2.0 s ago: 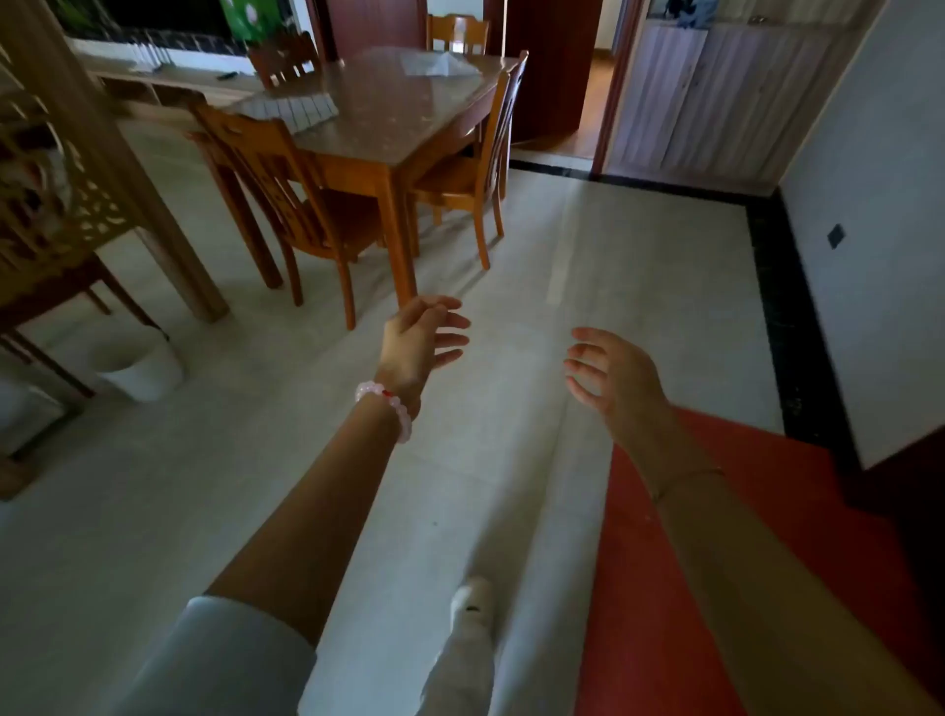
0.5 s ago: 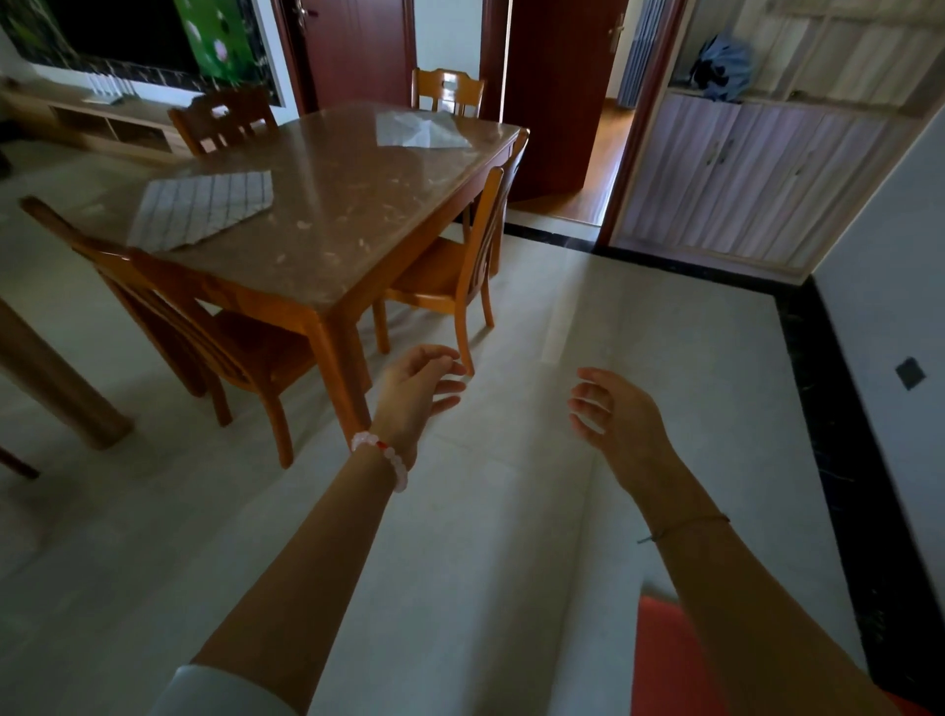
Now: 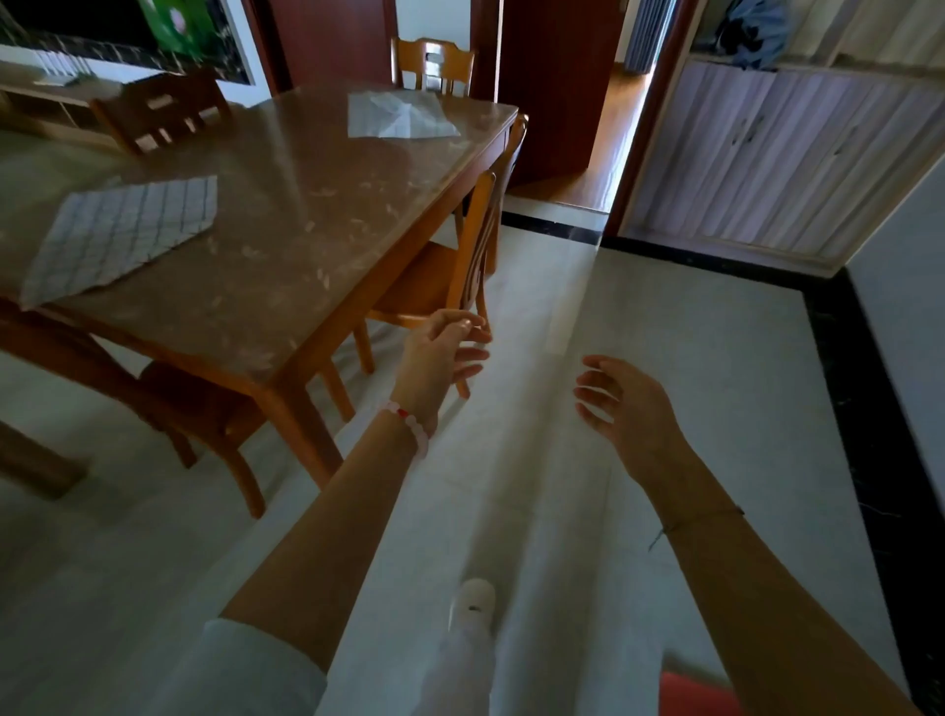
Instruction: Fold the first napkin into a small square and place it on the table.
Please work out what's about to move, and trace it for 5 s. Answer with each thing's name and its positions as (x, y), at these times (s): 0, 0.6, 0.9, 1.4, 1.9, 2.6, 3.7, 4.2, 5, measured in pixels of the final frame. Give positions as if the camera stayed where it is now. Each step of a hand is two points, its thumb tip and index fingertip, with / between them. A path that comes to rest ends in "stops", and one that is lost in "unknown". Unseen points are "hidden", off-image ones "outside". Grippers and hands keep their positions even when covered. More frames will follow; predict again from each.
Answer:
white napkin with black grid pattern: (399, 118) (399, 118) (399, 118) (399, 118) (399, 118) (399, 118) (399, 118) (418, 126) (451, 113)
left hand: (462, 318)/(481, 318) (514, 155)/(527, 154) (556, 116)/(566, 118) (567, 70)/(574, 67) (538, 47)/(542, 48) (486, 46)/(491, 43) (419, 108)/(402, 110) (416, 115)/(416, 114) (432, 103)/(434, 101)
right hand: (598, 364)/(580, 363) (607, 195)/(596, 191) (628, 150)/(620, 148) (627, 102)/(619, 100) (585, 61)/(580, 57) (512, 52)/(509, 50) (424, 101)/(409, 98) (408, 113)/(404, 119) (436, 97)/(435, 100)

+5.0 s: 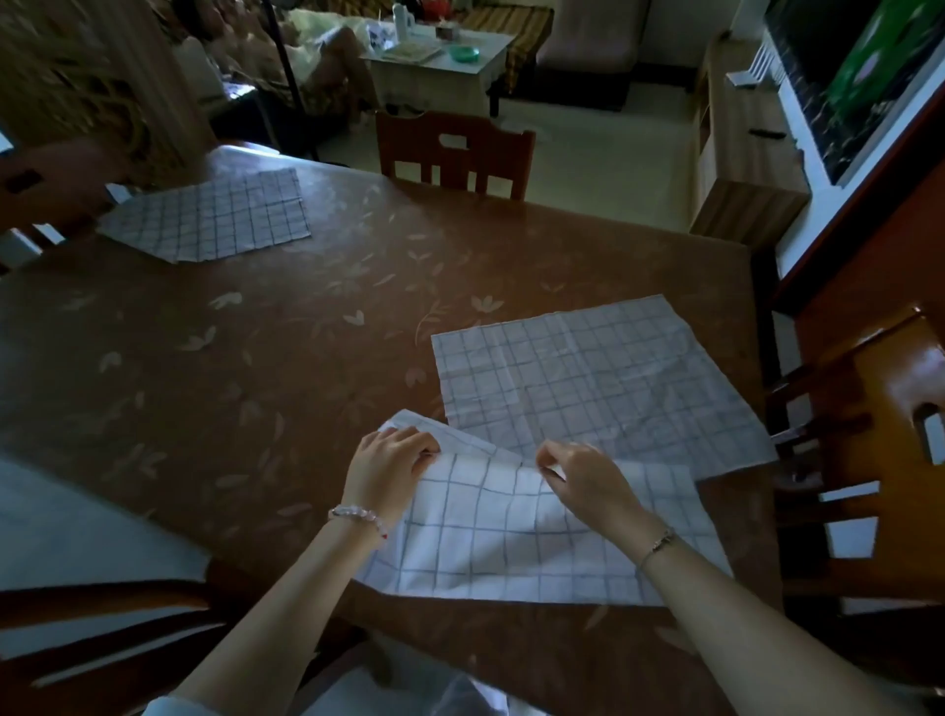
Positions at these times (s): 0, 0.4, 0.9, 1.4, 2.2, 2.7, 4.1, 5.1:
white napkin with black grid pattern: (514, 520) (513, 558) (498, 555) (490, 553) (516, 464) (513, 472) (517, 488) (523, 484)
left hand: (431, 458)/(433, 460) (386, 499)/(398, 492) (390, 449)/(405, 419) (406, 429)/(413, 426) (452, 380)/(463, 360) (485, 454)/(490, 420) (413, 611)/(439, 577) (442, 447)/(448, 414)
right hand: (542, 464)/(539, 463) (529, 504)/(518, 494) (561, 486)/(563, 458) (573, 489)/(580, 488) (586, 415)/(594, 386) (549, 464)/(562, 439) (531, 640)/(547, 580) (531, 647)/(532, 610)

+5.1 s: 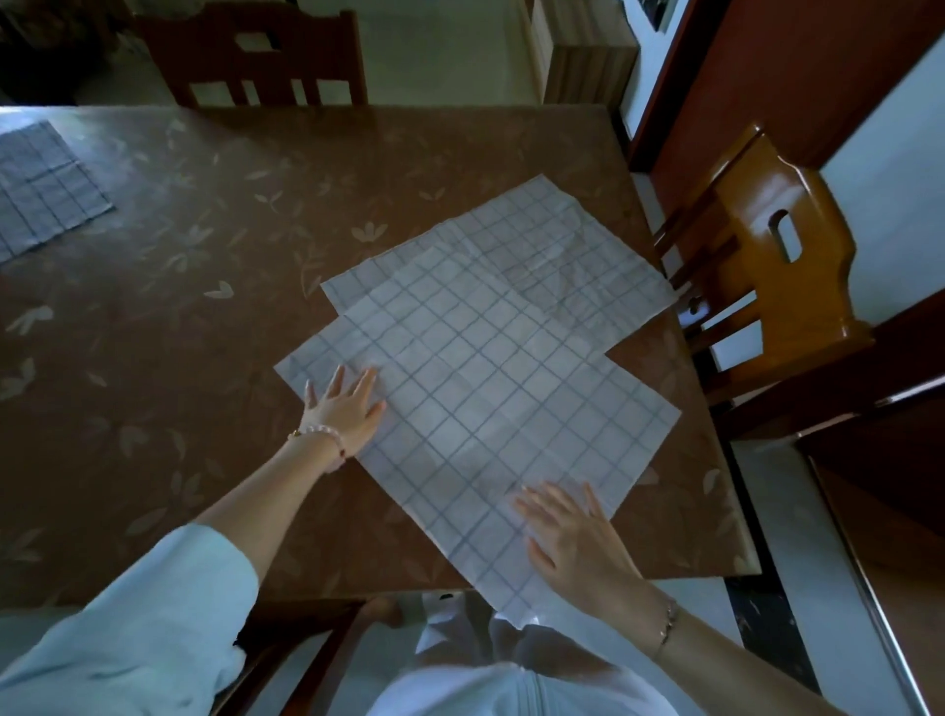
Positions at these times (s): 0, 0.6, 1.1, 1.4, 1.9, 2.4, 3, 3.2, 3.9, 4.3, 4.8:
white napkin with black grid pattern: (472, 402) (486, 404) (497, 397) (495, 400) (486, 410) (484, 411) (479, 393) (479, 401) (480, 353) (476, 328) (471, 290)
left hand: (380, 396)/(372, 361) (450, 566)/(460, 516) (405, 503)/(416, 462) (448, 578)/(451, 515) (441, 615)/(453, 536) (459, 591)/(455, 536) (438, 520)/(437, 528) (414, 573)/(417, 576) (400, 350)/(398, 353) (401, 277)/(407, 282) (401, 237)/(404, 245)
right hand: (529, 540)/(518, 509) (579, 467)/(574, 427) (560, 538)/(549, 498) (529, 580)/(523, 512) (540, 581)/(527, 518) (545, 554)/(537, 536) (536, 595)/(499, 532) (570, 578)/(515, 531) (553, 358)/(556, 356) (547, 291)/(548, 300) (526, 248)/(528, 252)

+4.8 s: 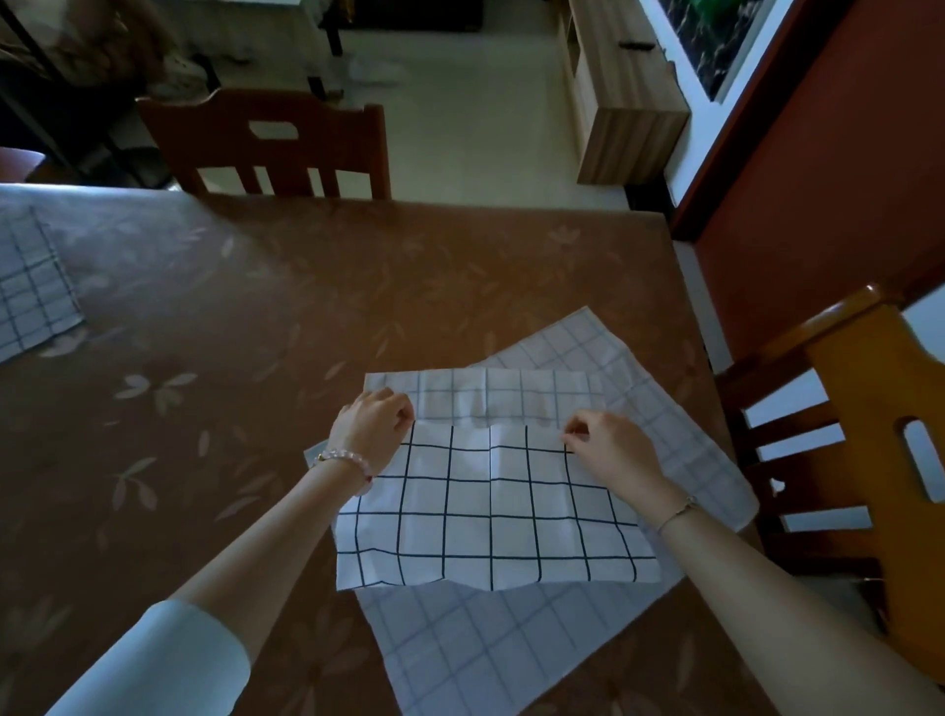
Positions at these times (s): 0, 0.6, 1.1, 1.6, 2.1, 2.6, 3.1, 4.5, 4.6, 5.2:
white napkin with black grid pattern: (490, 477) (494, 481) (492, 486) (498, 627) (496, 671) (496, 657) (494, 668) (495, 612) stops
left hand: (407, 409)/(409, 415) (413, 580)/(423, 532) (364, 613)/(381, 577) outside (388, 648)/(403, 597) (383, 624)/(387, 607) (377, 606)/(373, 612) (376, 490)/(377, 492) (375, 491)/(377, 492) (369, 505)/(370, 479)
right hand: (564, 431)/(566, 433) (568, 591)/(557, 548) (588, 611)/(576, 585) outside (574, 659)/(559, 618) (555, 634)/(567, 629) (564, 616)/(570, 612) (557, 501)/(560, 500) (556, 500)/(560, 499) (548, 501)/(551, 482)

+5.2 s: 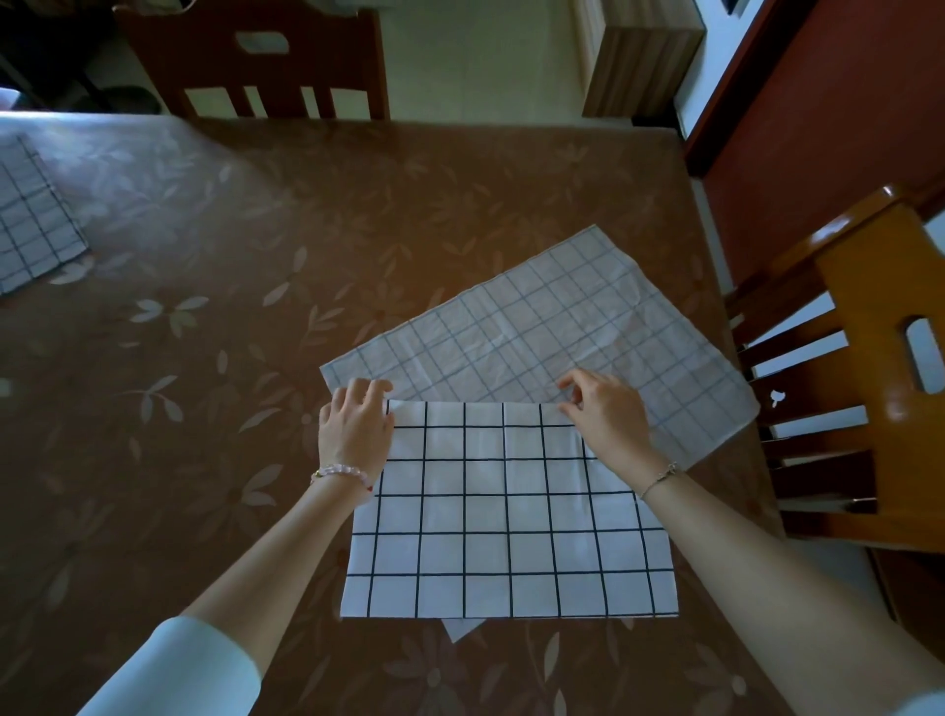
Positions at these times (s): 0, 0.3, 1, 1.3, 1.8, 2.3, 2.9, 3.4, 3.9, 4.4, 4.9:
white napkin with black grid pattern: (506, 503) (505, 503) (505, 503) (505, 503) (505, 503) (505, 503) (505, 503) (504, 503) (498, 524) (507, 586) (512, 588)
left hand: (386, 413)/(386, 389) (420, 434)/(425, 412) (488, 499)/(482, 461) (494, 505)/(484, 459) (495, 553)/(497, 498) (392, 587)/(401, 530) (488, 637)/(491, 599) (462, 624)/(479, 600) (433, 648)/(441, 627) outside/(401, 704) (391, 669)/(397, 664)
right hand: (557, 406)/(561, 389) (560, 405)/(568, 374) (516, 494)/(520, 447) (524, 526)/(533, 472) (519, 559)/(532, 509) (599, 590)/(615, 529) (581, 639)/(580, 599) (596, 623)/(583, 601) (589, 634)/(578, 626) outside/(596, 714) (614, 666)/(602, 665)

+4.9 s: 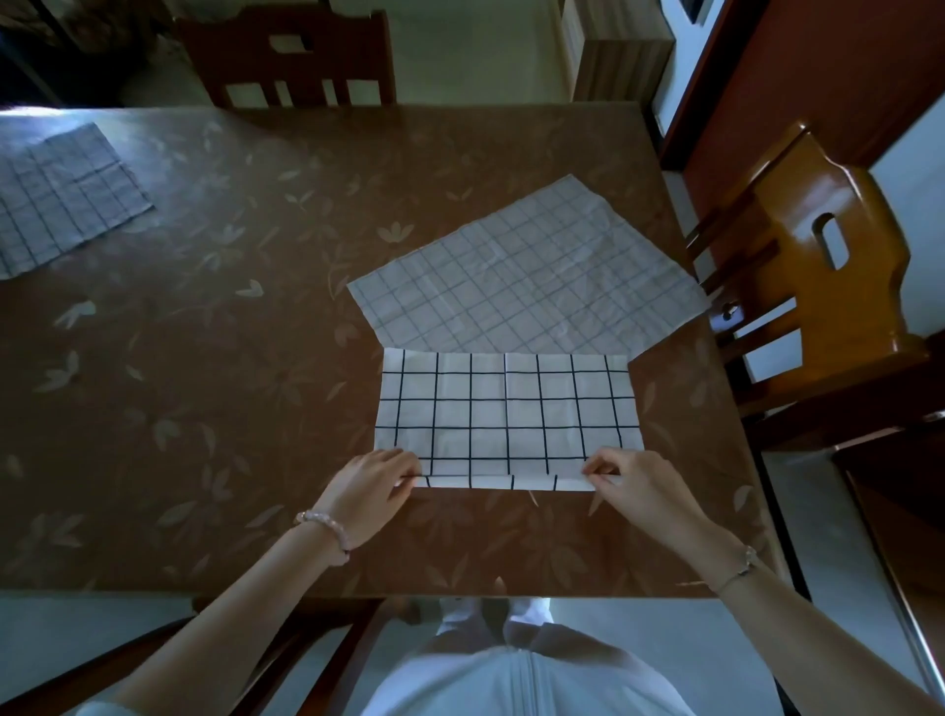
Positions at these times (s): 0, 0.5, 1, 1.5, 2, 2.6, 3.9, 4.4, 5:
white napkin with black grid pattern: (508, 421) (508, 396) (506, 388) stops
left hand: (414, 475)/(419, 475) (417, 363)/(424, 365) (424, 339)/(429, 343) (423, 349)/(428, 348) (503, 396)/(506, 374) (517, 405)/(501, 366) (501, 436)/(509, 402) (413, 447)/(408, 417) (496, 442)/(501, 418)
right hand: (589, 470)/(581, 472) (576, 374)/(570, 378) (570, 349)/(566, 353) (567, 352)/(567, 350) (571, 359)/(572, 344) (525, 391)/(529, 363) (540, 430)/(542, 401) (581, 460)/(581, 423) (590, 444)/(590, 427)

